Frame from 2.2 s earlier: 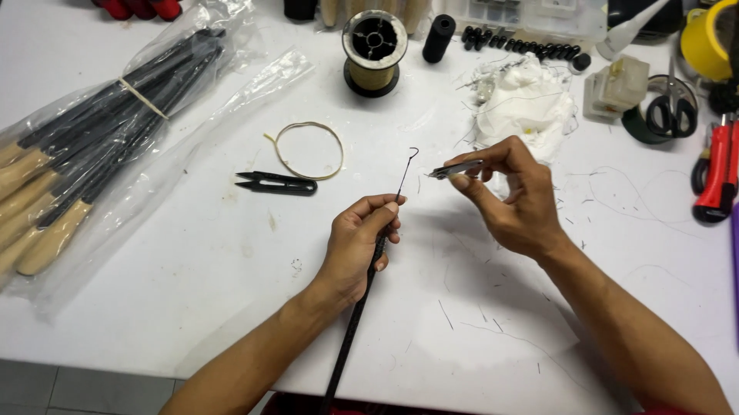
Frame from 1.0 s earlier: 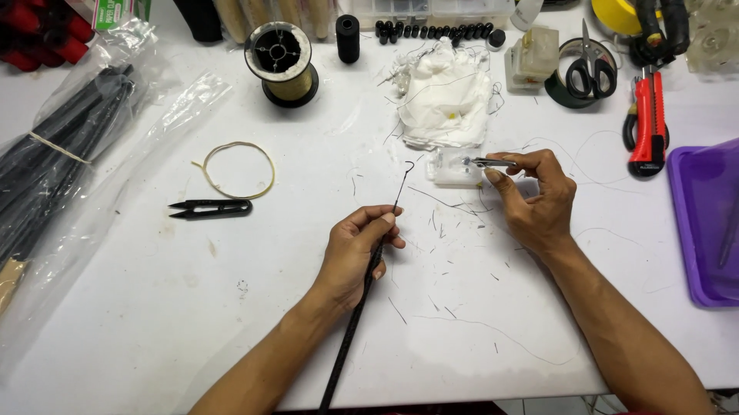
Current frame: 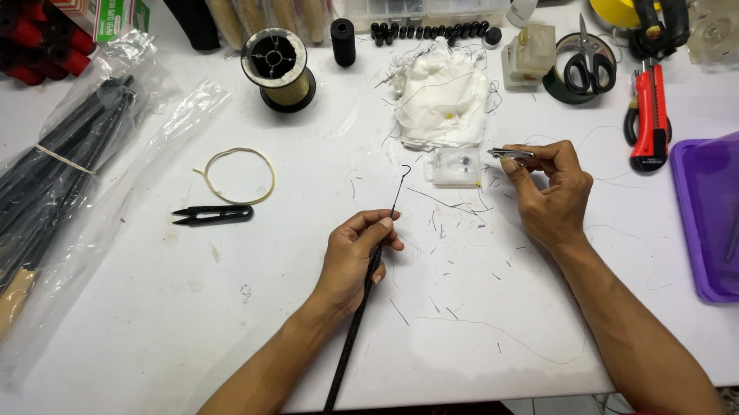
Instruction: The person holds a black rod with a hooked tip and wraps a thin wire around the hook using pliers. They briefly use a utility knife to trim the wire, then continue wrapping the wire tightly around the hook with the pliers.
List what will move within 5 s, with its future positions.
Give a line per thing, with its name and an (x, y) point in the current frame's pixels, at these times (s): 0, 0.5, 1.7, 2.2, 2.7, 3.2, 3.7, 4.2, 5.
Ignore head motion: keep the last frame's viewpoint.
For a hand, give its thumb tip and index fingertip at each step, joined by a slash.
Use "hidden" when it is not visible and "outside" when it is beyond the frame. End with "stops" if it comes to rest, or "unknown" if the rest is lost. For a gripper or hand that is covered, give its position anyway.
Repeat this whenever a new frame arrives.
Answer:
black rod with hooked tip: (366, 290) (367, 290) (370, 291) (380, 300) (387, 297) (358, 353) (356, 357) stops
silver nail clipper (pliers): (512, 153) (493, 165) (496, 163) (475, 223) (448, 246) (443, 247) stops
left hand: (390, 223)/(400, 216) (390, 223)/(399, 216) (392, 225)/(402, 219) (402, 239)/(412, 231) (404, 249)/(415, 244) stops
right hand: (506, 157)/(525, 153) (486, 171)/(503, 164) (491, 169)/(508, 162) (471, 237)/(497, 226) (451, 264)/(478, 254) (444, 266)/(472, 256) (442, 267)/(468, 257) stops

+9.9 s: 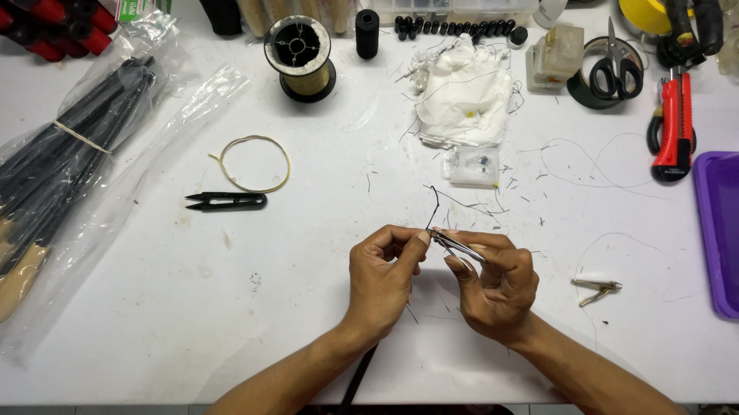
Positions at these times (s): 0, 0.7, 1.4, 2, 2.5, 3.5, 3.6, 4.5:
black rod with hooked tip: (369, 352) (380, 331) (385, 327) (383, 337) (379, 341) stops
silver nail clipper (pliers): (457, 244) (468, 245) (478, 245) (470, 243) (465, 241) stops
left hand: (425, 234)/(430, 242) (430, 233)/(424, 249) (432, 231)/(446, 237) (433, 234)/(438, 246) (431, 235)/(437, 242) (430, 235)/(435, 237) stops
right hand: (452, 261)/(480, 253) (461, 264)/(496, 251) (468, 267)/(506, 254) (461, 261)/(493, 250) (459, 258)/(486, 246) (460, 255)/(481, 244) stops

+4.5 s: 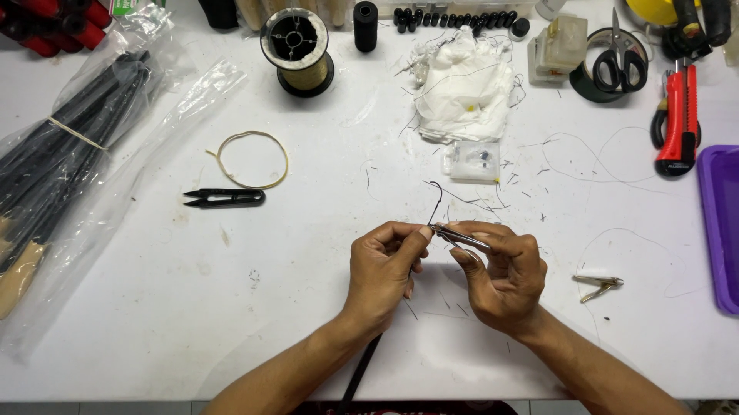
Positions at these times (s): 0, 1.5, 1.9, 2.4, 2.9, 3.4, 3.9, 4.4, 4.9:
right hand: (457, 250)/(477, 241) (458, 252)/(477, 239) (457, 250)/(477, 239) (463, 251)/(490, 232) (466, 251)/(496, 231) (463, 252)/(491, 231) (457, 255)/(483, 238) stops

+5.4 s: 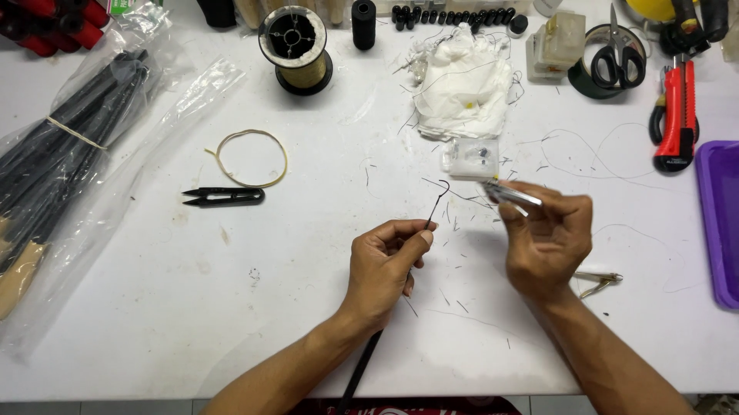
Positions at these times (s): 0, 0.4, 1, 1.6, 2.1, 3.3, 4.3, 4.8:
silver nail clipper (pliers): (510, 195) (514, 161) (507, 159) (506, 158) (506, 158) (466, 234) stops
right hand: (504, 208)/(535, 198) (510, 166)/(532, 163) (504, 163)/(521, 160) (503, 163)/(520, 160) (502, 164)/(518, 161) (463, 250)/(486, 237) (456, 247)/(477, 236) (455, 247)/(476, 237)

